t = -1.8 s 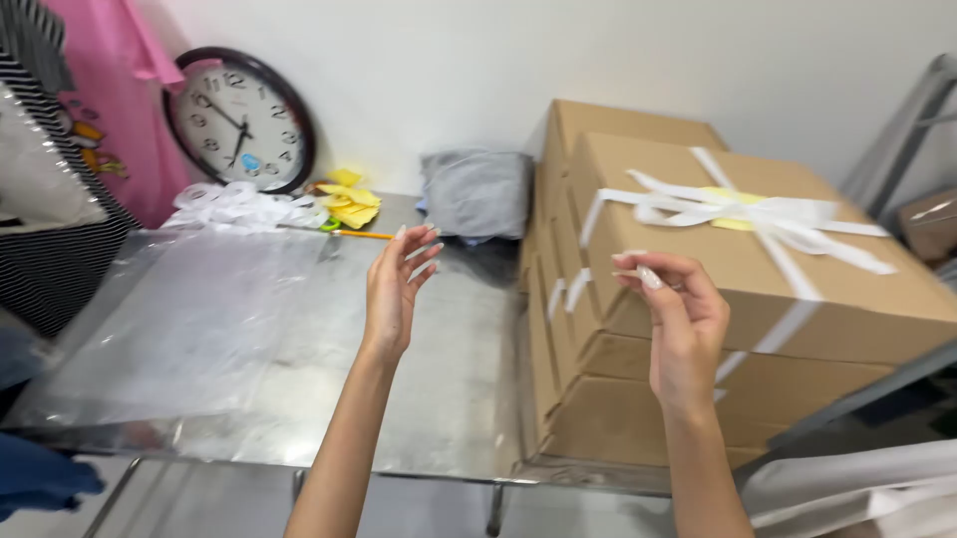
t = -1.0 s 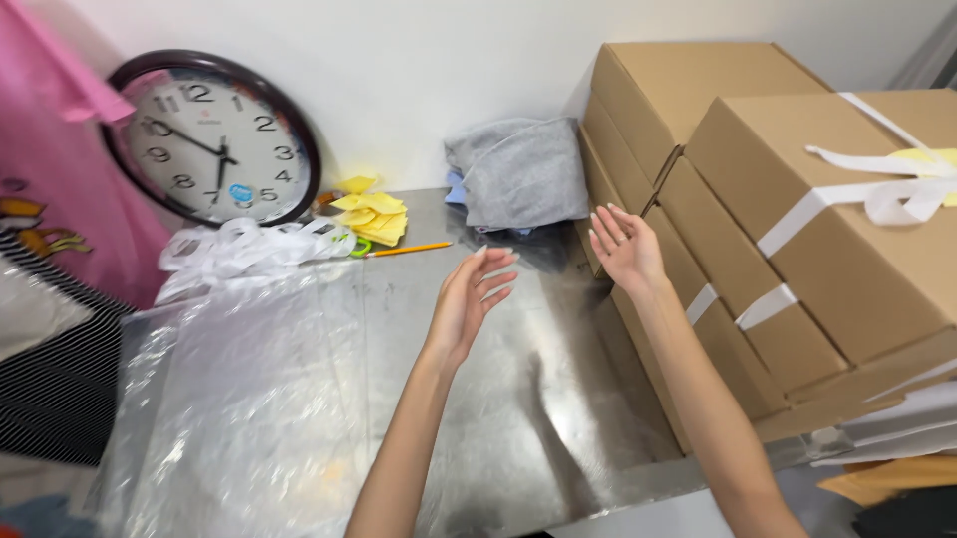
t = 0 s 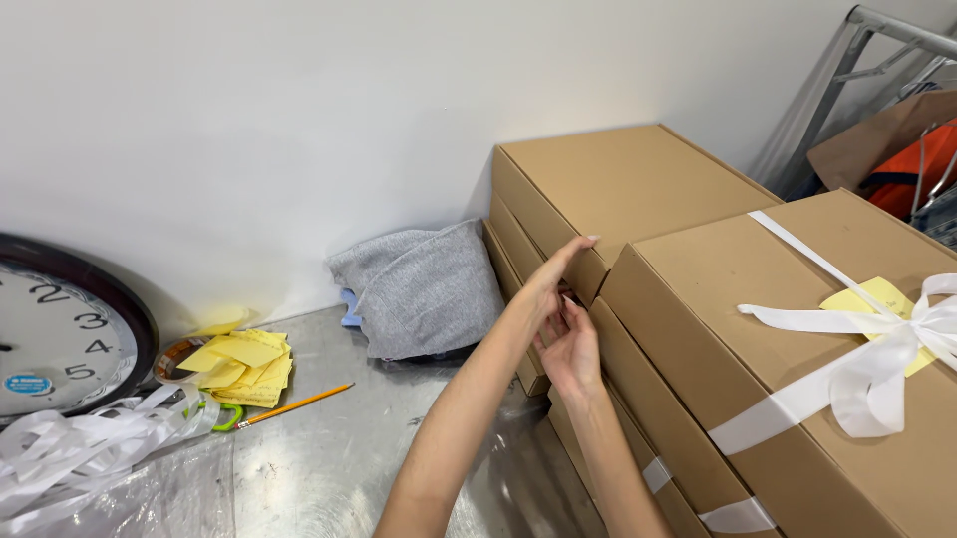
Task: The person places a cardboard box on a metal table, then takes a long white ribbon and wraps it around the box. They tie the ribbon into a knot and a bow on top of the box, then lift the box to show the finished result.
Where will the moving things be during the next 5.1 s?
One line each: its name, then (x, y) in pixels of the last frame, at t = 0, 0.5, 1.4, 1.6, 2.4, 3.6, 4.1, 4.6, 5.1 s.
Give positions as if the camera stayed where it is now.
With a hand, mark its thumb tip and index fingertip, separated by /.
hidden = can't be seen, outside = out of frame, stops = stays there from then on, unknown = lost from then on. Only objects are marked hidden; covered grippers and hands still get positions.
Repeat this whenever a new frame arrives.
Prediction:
plain brown cardboard box: (625, 191) (604, 193) (203, 431) (237, 517) outside outside stops
long white ribbon: hidden hidden hidden hidden hidden hidden (247, 505) outside outside
left hand: (607, 236)/(562, 275) (577, 218)/(549, 245) outside outside outside (188, 427)/(178, 416) (303, 494)/(307, 503) outside (139, 516)/(181, 520)
right hand: (564, 294)/(562, 298) (561, 297)/(563, 298) (492, 371)/(448, 395) (464, 462)/(452, 478) outside (315, 492)/(296, 472) (311, 432)/(278, 450) outside outside

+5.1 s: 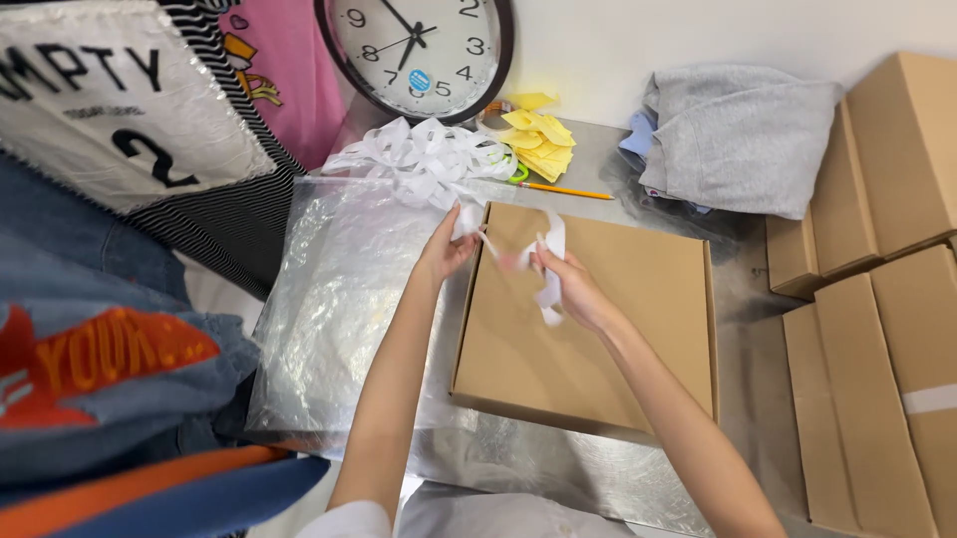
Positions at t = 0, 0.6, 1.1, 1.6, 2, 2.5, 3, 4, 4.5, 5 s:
long white ribbon: (526, 257) (584, 263) (578, 288) (656, 348) (689, 361) (606, 360) (753, 431) (608, 364) (587, 343) (622, 381)
left hand: (461, 201)/(464, 225) (446, 164)/(445, 166) (489, 268)/(472, 273) (597, 319)/(606, 303) (648, 362)/(637, 383) (585, 345)/(582, 329) (686, 399)/(692, 411) (503, 316)/(492, 290) (549, 317)/(548, 315) (624, 364)/(606, 388)
right hand: (538, 243)/(536, 260) (638, 285)/(648, 293) (643, 342)/(643, 361) (767, 417)/(750, 412) (742, 426)/(762, 404) (613, 361)/(607, 359) (886, 444)/(861, 443) (762, 395)/(779, 367) (612, 364)/(617, 356) (628, 389)/(631, 396)

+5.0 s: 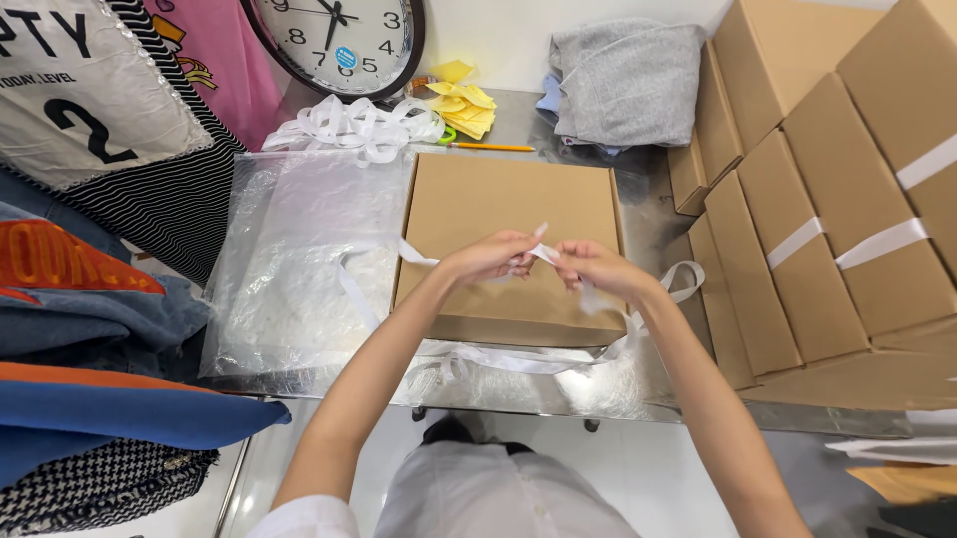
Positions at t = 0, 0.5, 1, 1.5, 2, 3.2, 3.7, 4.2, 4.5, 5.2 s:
long white ribbon: (544, 253) (571, 305) (515, 365) (524, 355) (543, 501) (569, 517) (548, 495) (569, 527) (547, 456) (505, 253)
left hand: (544, 236)/(532, 261) (509, 277)/(510, 294) (469, 369)/(462, 372) (488, 371)/(482, 370) (524, 490)/(520, 489) (541, 507)/(537, 523) (463, 467)/(467, 477) (479, 487)/(479, 500) (443, 442)/(445, 449) (396, 243)/(392, 246)
right hand: (550, 257)/(554, 266) (641, 316)/(634, 326) (581, 408)/(588, 404) (568, 381)/(571, 379) (576, 509)/(569, 507) (608, 520)/(609, 526) (643, 520)/(639, 534) (644, 532)/outside (653, 472)/(653, 476) (617, 263)/(626, 264)

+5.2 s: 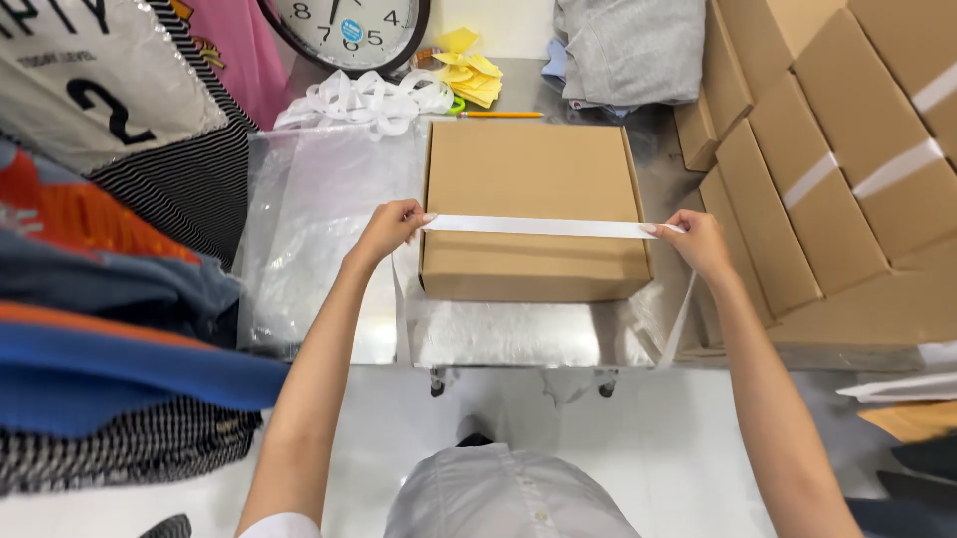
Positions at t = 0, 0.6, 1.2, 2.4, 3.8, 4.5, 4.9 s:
plain brown cardboard box: (534, 209) (534, 209) (534, 209) (518, 213) (535, 44) (538, 18) (538, 18)
long white ribbon: (538, 226) (531, 193) (524, 201) (517, 214) (605, 145) (540, 135) (534, 134)
left hand: (428, 221)/(424, 225) (421, 188)/(418, 190) (420, 197)/(419, 203) (409, 213)/(411, 219) (440, 119)/(441, 116) (525, 119)/(531, 119) (529, 120)/(537, 131)
right hand: (653, 230)/(661, 230) (638, 192)/(641, 195) (625, 199)/(627, 209) (617, 235)/(619, 235) (616, 116)/(607, 121) (543, 119)/(541, 129) (536, 104)/(534, 114)

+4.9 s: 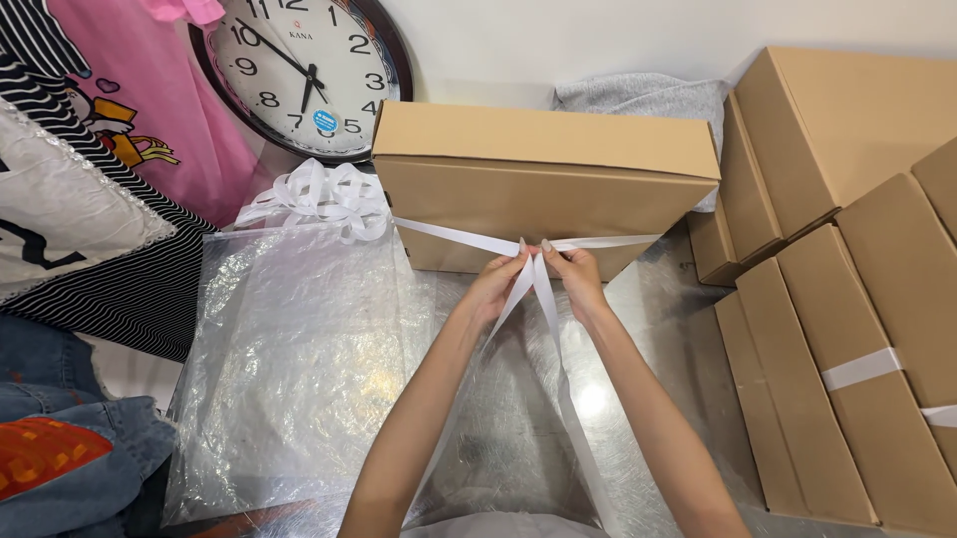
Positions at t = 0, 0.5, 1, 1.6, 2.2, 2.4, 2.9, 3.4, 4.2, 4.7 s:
long white ribbon: (535, 263) (532, 266) (530, 265) (531, 257) (544, 251) (550, 255) (540, 248) (532, 240) (536, 236) (542, 235)
left hand: (530, 243)/(539, 250) (528, 248)/(538, 260) (529, 244)/(540, 252) (543, 232)/(541, 241) (546, 231)/(538, 240) (553, 231)/(540, 243) (544, 232)/(531, 241) (520, 229)/(517, 242) (519, 237)/(531, 247) (539, 268)/(543, 243)
right hand: (539, 238)/(536, 243) (538, 242)/(533, 244) (536, 240)/(534, 243) (523, 270)/(539, 263) (568, 254)/(557, 249) (579, 270)/(571, 268) (545, 245)/(543, 254) (551, 245)/(551, 249) (557, 237)/(556, 241) (560, 233)/(559, 236)

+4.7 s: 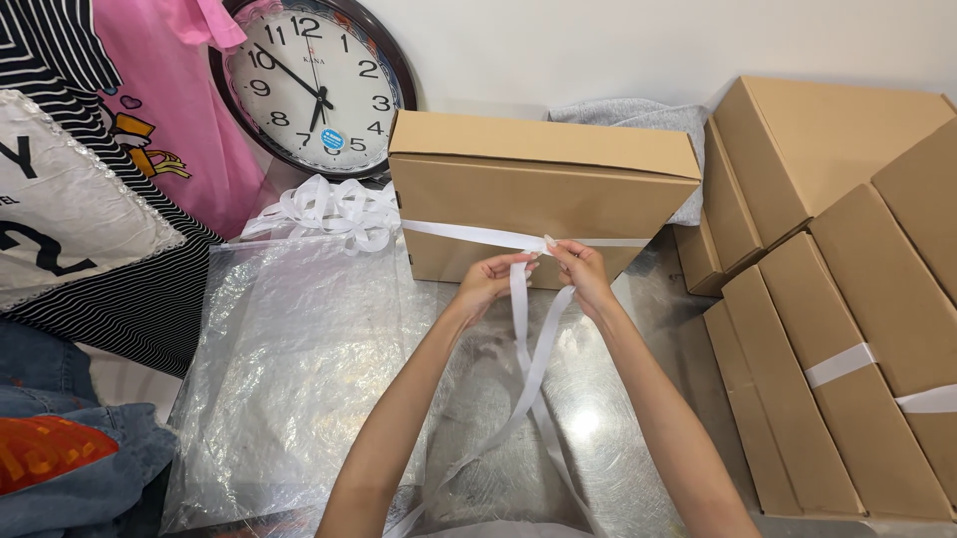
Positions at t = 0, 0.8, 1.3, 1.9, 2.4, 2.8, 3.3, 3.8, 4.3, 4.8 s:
long white ribbon: (531, 247) (523, 247) (523, 249) (542, 253) (553, 251) (538, 250) (554, 245) (537, 240) (523, 242) (525, 244)
left hand: (529, 278)/(532, 254) (501, 238)/(505, 239) (506, 238)/(519, 236) (535, 238)/(542, 242) (543, 239)/(549, 243) (526, 219)/(539, 218) (562, 170)/(576, 167) (542, 135)/(554, 133) (546, 151)/(536, 135) (545, 148)/(536, 140)
right hand: (548, 245)/(547, 247) (545, 247)/(544, 253) (542, 251)/(539, 259) (526, 258)/(527, 259) (538, 263)/(539, 259) (526, 264)/(522, 261) (521, 260)/(519, 265) (514, 267)/(515, 271) stops

